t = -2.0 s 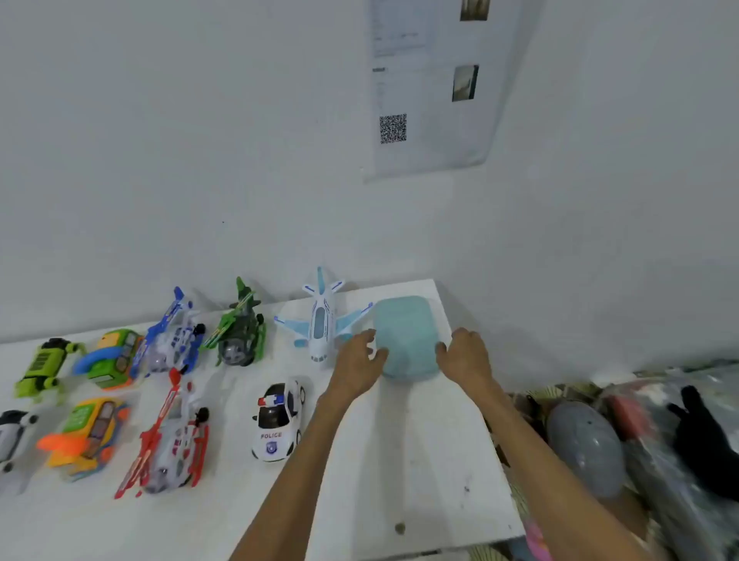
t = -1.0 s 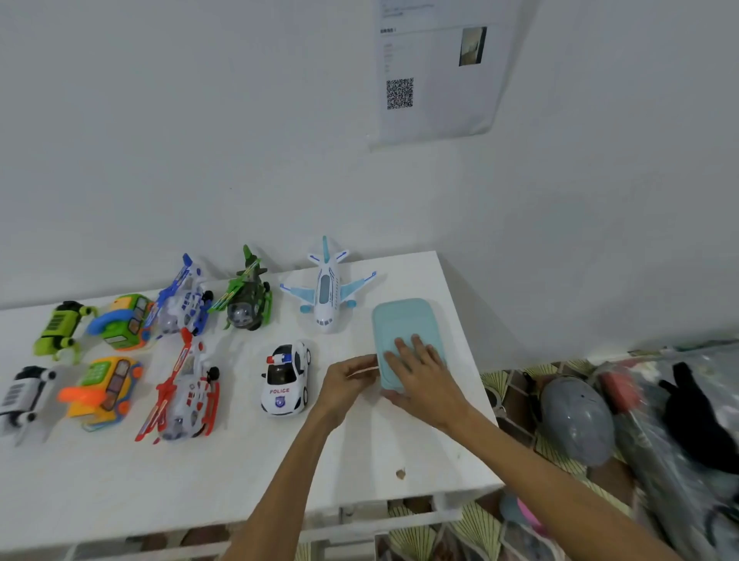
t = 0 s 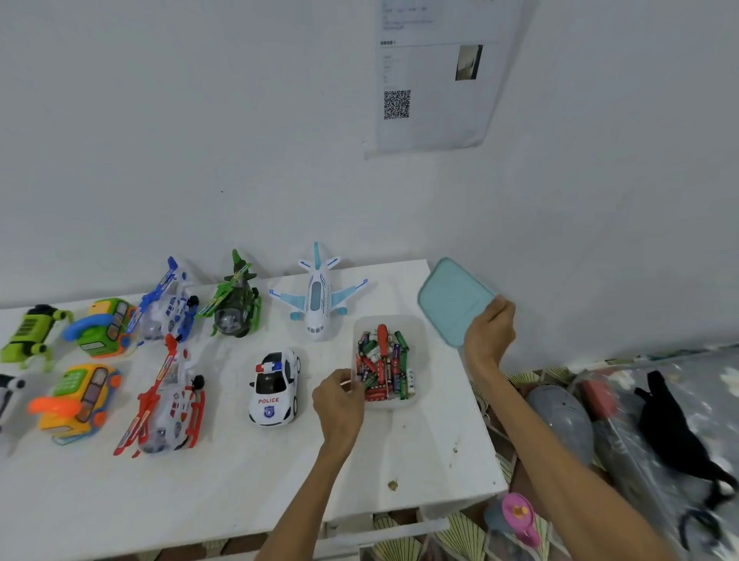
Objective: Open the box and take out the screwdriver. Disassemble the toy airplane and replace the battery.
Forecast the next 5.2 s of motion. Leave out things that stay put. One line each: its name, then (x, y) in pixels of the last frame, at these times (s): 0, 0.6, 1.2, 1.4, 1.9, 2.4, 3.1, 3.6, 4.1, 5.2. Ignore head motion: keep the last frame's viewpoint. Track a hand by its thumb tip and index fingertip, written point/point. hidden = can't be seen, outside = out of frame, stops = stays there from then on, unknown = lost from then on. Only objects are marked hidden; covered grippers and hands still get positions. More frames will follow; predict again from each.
teal box lid: (457, 301) (425, 335) (452, 388) (454, 387) (437, 419) (413, 412) (405, 408) stops
clear plastic box of batteries: (387, 362) (365, 363) (386, 333) (387, 334) (391, 320) stops
red-handled screwdriver: (383, 345) (383, 345) (383, 345) (383, 345) (383, 345) (383, 345) (380, 317) (358, 310) (312, 320) (324, 260)
left hand: (355, 375)/(355, 375) (336, 378)/(338, 361) (363, 350)/(357, 341) (361, 347)/(360, 351) (364, 333)/(366, 342) (367, 335)/(370, 342) (348, 339)/(357, 338) (359, 321)/(367, 312) (366, 321)/(372, 325) (332, 291)/(307, 278)
right hand: (506, 300)/(487, 307) (459, 354)/(461, 360) (475, 395)/(484, 396) (478, 365)/(481, 377) (456, 388)/(469, 399) (434, 381)/(445, 387) (399, 324)/(402, 330) (404, 302)/(407, 305) (375, 282)/(373, 291) (378, 314)/(371, 312)

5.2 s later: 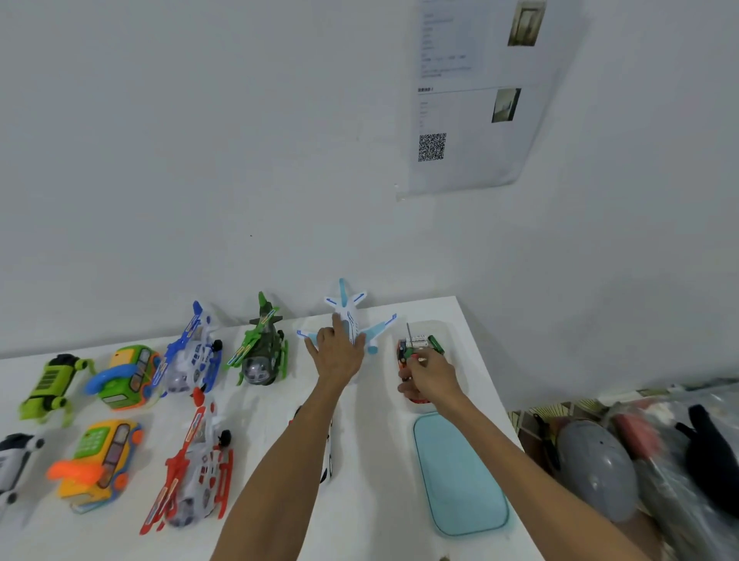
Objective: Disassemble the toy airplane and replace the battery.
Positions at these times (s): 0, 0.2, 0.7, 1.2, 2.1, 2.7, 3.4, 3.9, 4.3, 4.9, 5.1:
red-handled screwdriver: (412, 349) (399, 340) (355, 333) (392, 294) (345, 297) (341, 315) (338, 332) (338, 328) (325, 346) (336, 349) (339, 344)
white and blue toy airplane: (346, 325) (347, 325) (346, 330) (331, 296) (328, 315) (330, 294) (326, 311) (312, 309) (314, 302) (314, 312) (314, 314)
small white battery cover: hidden hidden hidden hidden hidden (330, 290) (320, 296) (308, 293) (313, 294) (315, 302) (317, 307)
left hand: (362, 334)/(334, 320) (358, 325)/(333, 324) (357, 342)/(334, 334) (319, 312)/(331, 311) (313, 318)/(338, 322) (307, 304)/(337, 304) (307, 311)/(335, 295) (322, 305)/(330, 300) (326, 304)/(330, 292) (327, 314)/(328, 304) (331, 322)/(333, 322)
right hand: (415, 361)/(407, 358) (401, 349)/(394, 355) (361, 338)/(358, 341) (393, 298)/(385, 296) (360, 297)/(336, 258) (330, 318)/(355, 302) (344, 321)/(349, 327) (363, 305)/(352, 305) (342, 311)/(331, 296) (351, 315)/(339, 306) (358, 314)/(346, 317)

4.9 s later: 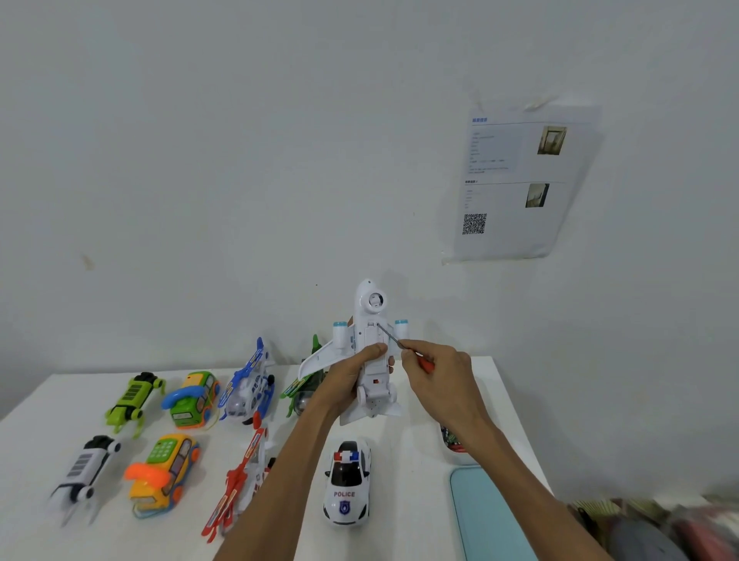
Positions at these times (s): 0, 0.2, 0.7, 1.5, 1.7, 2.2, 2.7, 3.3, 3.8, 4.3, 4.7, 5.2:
red-handled screwdriver: (415, 355) (416, 352) (411, 326) (405, 330) (403, 332) (411, 329) (422, 314) (424, 307) (405, 300) (404, 299) (409, 306) (416, 304)
white and blue toy airplane: (372, 349) (371, 351) (368, 354) (367, 359) (371, 362) (372, 369) (379, 377) (383, 368) (390, 379) (391, 388) stops
small white battery cover: (374, 340) (374, 345) (370, 347) (368, 350) (372, 352) (372, 363) (381, 371) (382, 357) (391, 372) (391, 378) stops
left hand: (384, 351)/(385, 343) (386, 358)/(387, 359) (344, 322)/(380, 343) (343, 325)/(381, 346) (346, 327)/(387, 344) (352, 339)/(389, 359) (377, 353)/(397, 366) (374, 342)/(399, 354) (384, 353)/(407, 367) (382, 359)/(409, 372) stops
right hand: (409, 349)/(398, 341) (414, 350)/(402, 352) (416, 307)/(426, 319) (406, 321)/(419, 323) (402, 324)/(415, 327) (405, 318)/(421, 318) (422, 294)/(431, 302) (423, 292)/(431, 297) (395, 285)/(408, 285) (394, 282)/(405, 287) (398, 292)/(411, 295) (410, 285)/(417, 291)

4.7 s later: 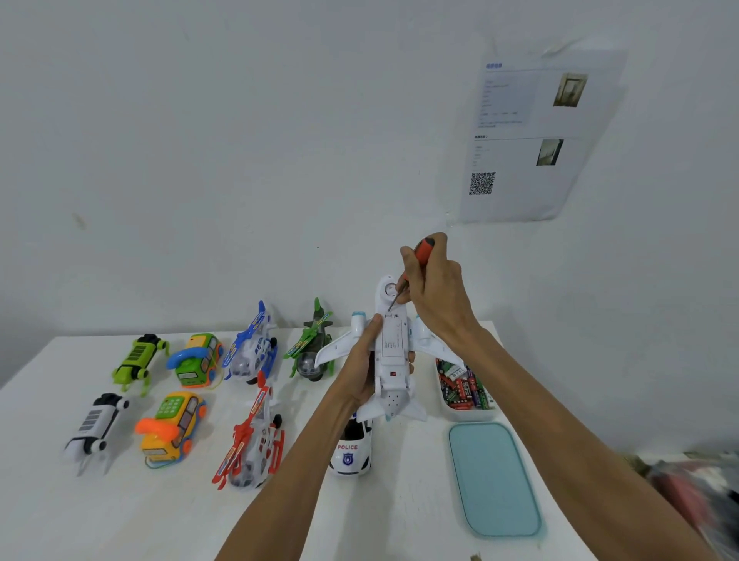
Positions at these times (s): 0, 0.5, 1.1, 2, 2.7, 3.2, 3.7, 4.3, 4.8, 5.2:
red-handled screwdriver: (415, 265) (421, 263) (431, 266) (397, 325) (411, 315) (443, 331) (417, 402) (429, 321) (378, 319) (378, 339)
white and blue toy airplane: (393, 346) (390, 349) (381, 352) (380, 348) (380, 349) (350, 358) (335, 363) (341, 363) (347, 352) (350, 345)
small white battery cover: (394, 334) (393, 338) (383, 342) (380, 335) (383, 337) (421, 352) (411, 436) (401, 438) stops
white AA battery: hidden hidden hidden hidden hidden (352, 348) (336, 353) (341, 353) (346, 343) (349, 336)
white AA battery: hidden hidden hidden hidden hidden (345, 349) (330, 354) (336, 353) (341, 344) (344, 337)
left hand: (382, 319)/(410, 332) (385, 322)/(410, 334) (381, 328)/(398, 339) (374, 319)/(393, 325) (373, 318)/(394, 328) (341, 329)/(365, 341) (319, 334)/(349, 349) (331, 335)/(356, 348) (341, 327)/(360, 333) (341, 320)/(363, 326)
right hand: (404, 250)/(417, 254) (415, 244)/(423, 250) (432, 244)/(432, 258) (384, 332)/(380, 314) (388, 330)/(390, 323) (431, 339)/(426, 335) (410, 416)/(418, 420) (418, 314)/(427, 322) (380, 315)/(384, 312) (375, 335)/(380, 331)

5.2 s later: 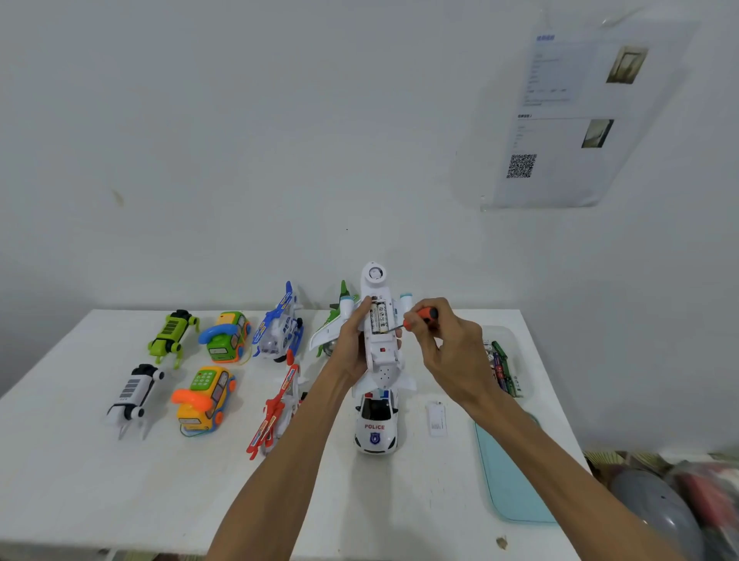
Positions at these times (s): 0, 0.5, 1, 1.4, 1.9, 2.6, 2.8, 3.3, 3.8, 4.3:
red-handled screwdriver: (416, 320) (419, 360) (445, 338) (416, 339) (424, 332) (524, 423) (519, 427) (520, 372) (467, 342) (468, 328)
white and blue toy airplane: (381, 326) (389, 327) (384, 343) (389, 342) (394, 346) (417, 385) (418, 386) (423, 389) (423, 381) (429, 381)
white AA battery: (382, 317) (390, 319) (387, 340) (393, 341) (401, 334) (510, 429) (505, 427) (515, 432) stops
white AA battery: (375, 318) hidden hidden hidden hidden (421, 376) (421, 378) (424, 377) (422, 369) (428, 374)
left hand: (373, 302)/(395, 309) (382, 300)/(401, 308) (391, 322)/(395, 329) (398, 323)/(408, 324) (396, 320)/(406, 325) (425, 362)/(434, 365) (423, 364)/(431, 367) (418, 354)/(440, 370) (418, 348)/(437, 362) (427, 351)/(447, 367)
right hand: (413, 316)/(417, 313) (410, 365)/(415, 342) (454, 335)/(449, 330) (401, 344)/(393, 333) (411, 335)/(414, 336) (517, 426)/(518, 423) (518, 426)/(517, 419) (507, 371)/(511, 371) (473, 336)/(471, 339) (468, 318)/(470, 328)

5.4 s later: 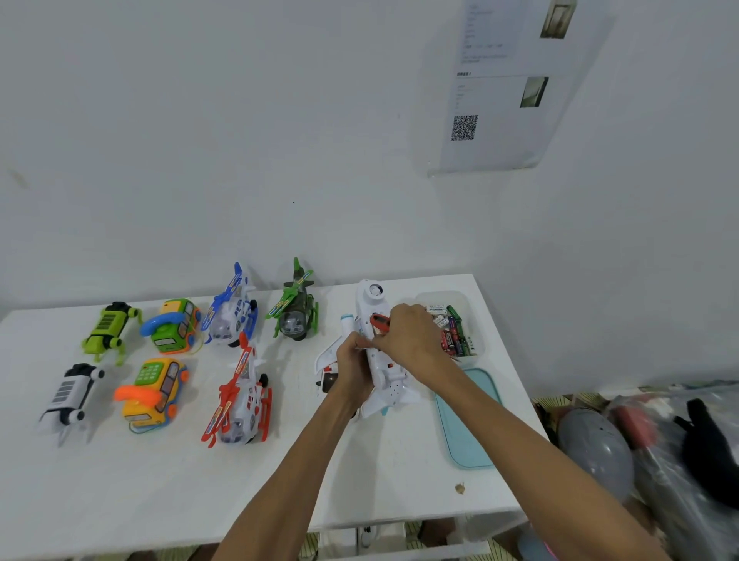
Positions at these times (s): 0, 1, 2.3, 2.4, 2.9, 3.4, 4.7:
red-handled screwdriver: (380, 323) (450, 340) (456, 289) (441, 289) (411, 311) (405, 318) (395, 344)
right hand: (371, 333)/(393, 328) (446, 359)/(455, 353) (454, 290)/(456, 283) (447, 285)/(448, 278) (412, 315)/(417, 301) (403, 325)/(407, 308) (393, 344)/(381, 320)

